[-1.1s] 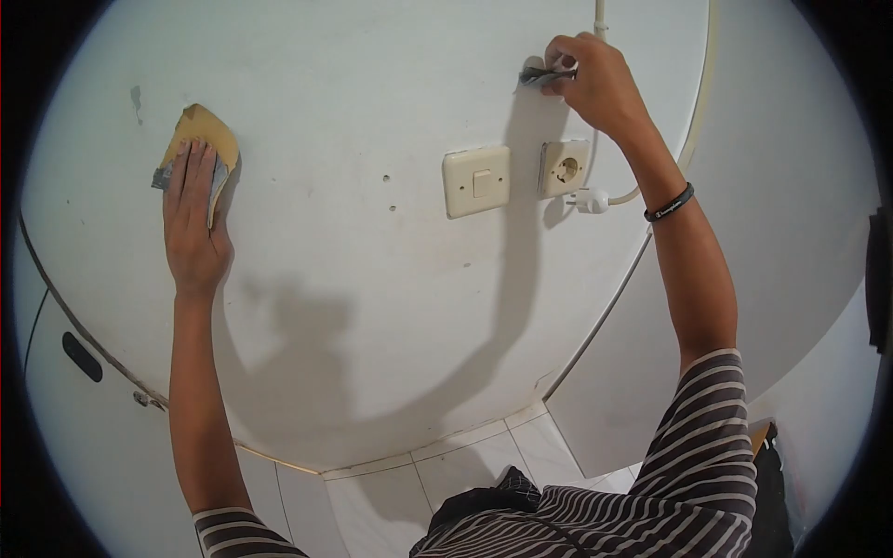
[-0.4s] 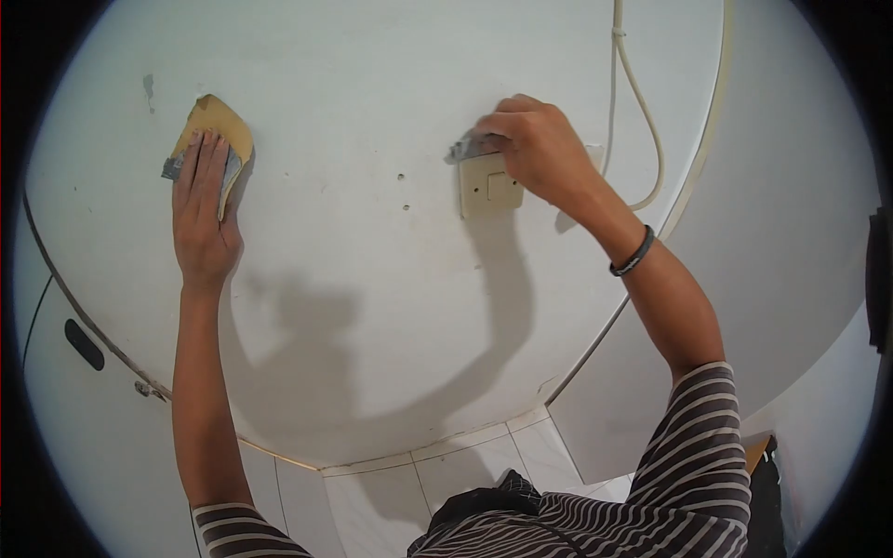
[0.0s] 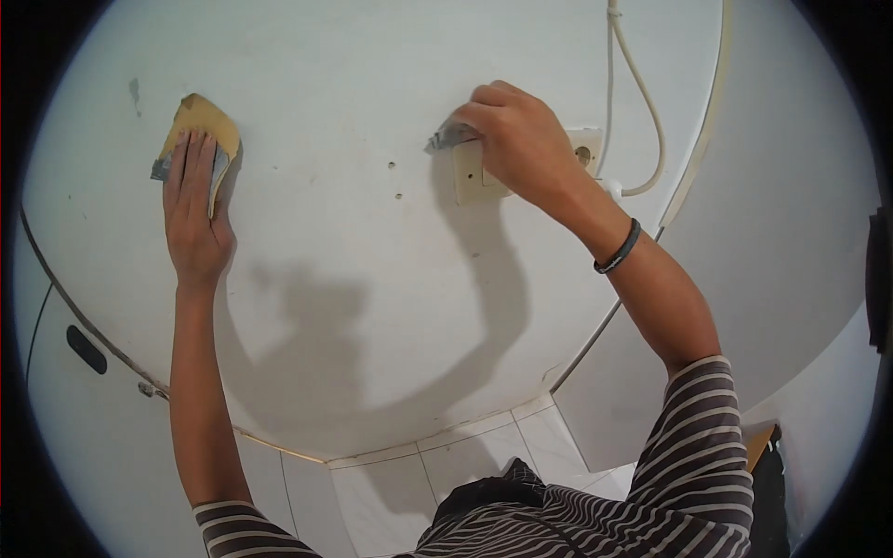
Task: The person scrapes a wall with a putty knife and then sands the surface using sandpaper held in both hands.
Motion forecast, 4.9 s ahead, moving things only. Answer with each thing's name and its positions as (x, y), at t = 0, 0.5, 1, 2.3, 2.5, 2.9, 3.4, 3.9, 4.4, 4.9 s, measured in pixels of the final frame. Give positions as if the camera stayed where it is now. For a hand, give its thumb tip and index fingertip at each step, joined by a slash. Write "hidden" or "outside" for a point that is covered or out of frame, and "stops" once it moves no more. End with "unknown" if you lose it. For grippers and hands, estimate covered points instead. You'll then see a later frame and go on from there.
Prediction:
yellow and gray sandpaper bundle: (198, 146) (198, 147) (201, 148) (200, 148) (202, 149) (200, 153) (204, 151) (205, 162) (105, 229) (93, 227)
small folded gray sandpaper: (453, 135) (496, 126) (424, 142) (420, 130) (434, 69) (415, 108) (399, 138) (345, 68) outside outside
left hand: (209, 182)/(212, 134) (210, 185)/(211, 138) (209, 187)/(211, 136) (207, 191)/(212, 139) (206, 188)/(208, 138) (201, 194)/(206, 140) (204, 197)/(206, 144) (202, 197)/(209, 158) (111, 261)/(103, 225) (100, 255)/(87, 222)
right hand: (485, 130)/(464, 118) (515, 128)/(495, 116) (461, 139)/(441, 135) (460, 111)/(439, 105) (477, 73)/(453, 63) (459, 108)/(429, 97) (447, 137)/(411, 126) (383, 58)/(359, 44) outside outside

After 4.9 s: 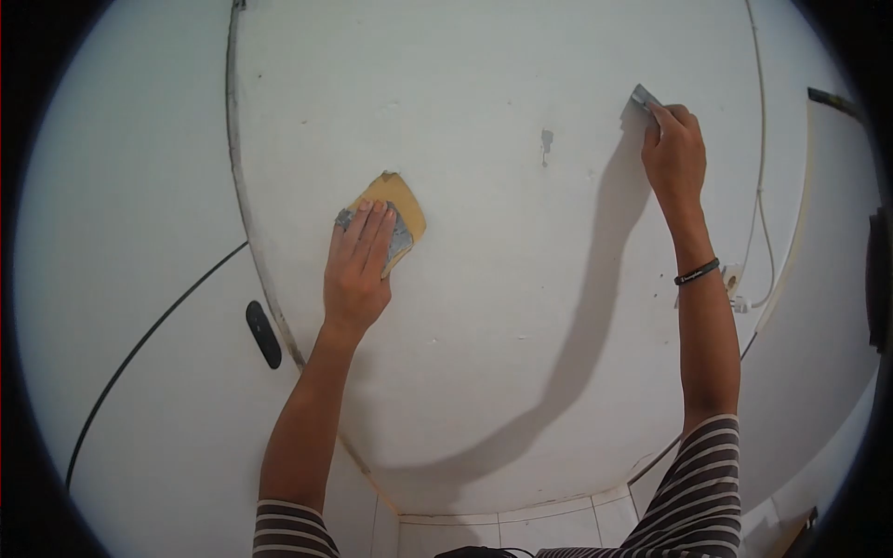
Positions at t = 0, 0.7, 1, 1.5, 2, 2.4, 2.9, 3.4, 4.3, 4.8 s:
small folded gray sandpaper: (647, 102) (602, 122) (583, 120) (563, 124) (498, 203) (576, 114) (493, 208) (570, 130) (526, 175) (572, 128)
right hand: (654, 122)/(650, 99) (598, 143)/(596, 109) (601, 140)/(580, 110) (575, 151)/(559, 118) (524, 207)/(489, 199) (601, 136)/(578, 101) (537, 190)/(500, 173) (574, 163)/(550, 139) (557, 188)/(529, 170) (584, 158)/(563, 130)

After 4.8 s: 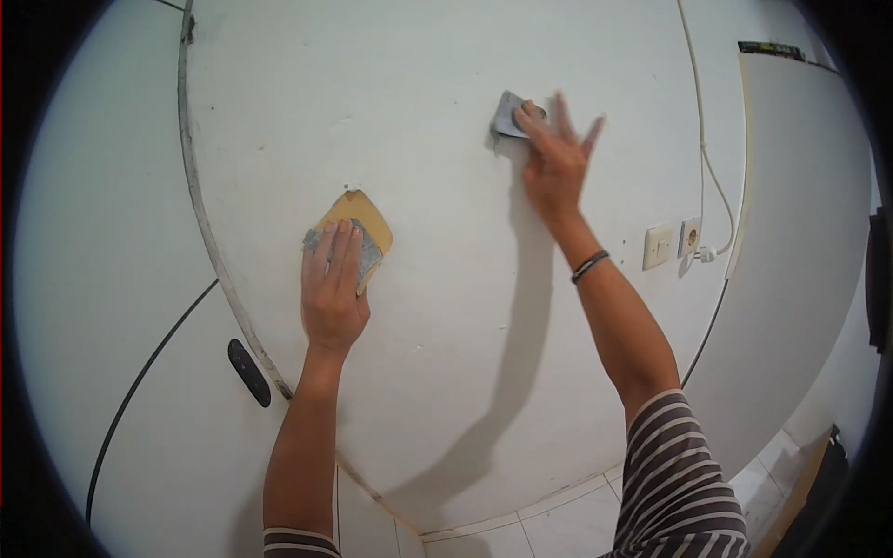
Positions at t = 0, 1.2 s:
small folded gray sandpaper: (516, 117) (525, 101)
right hand: (532, 143)/(509, 120) (545, 130)/(519, 104)

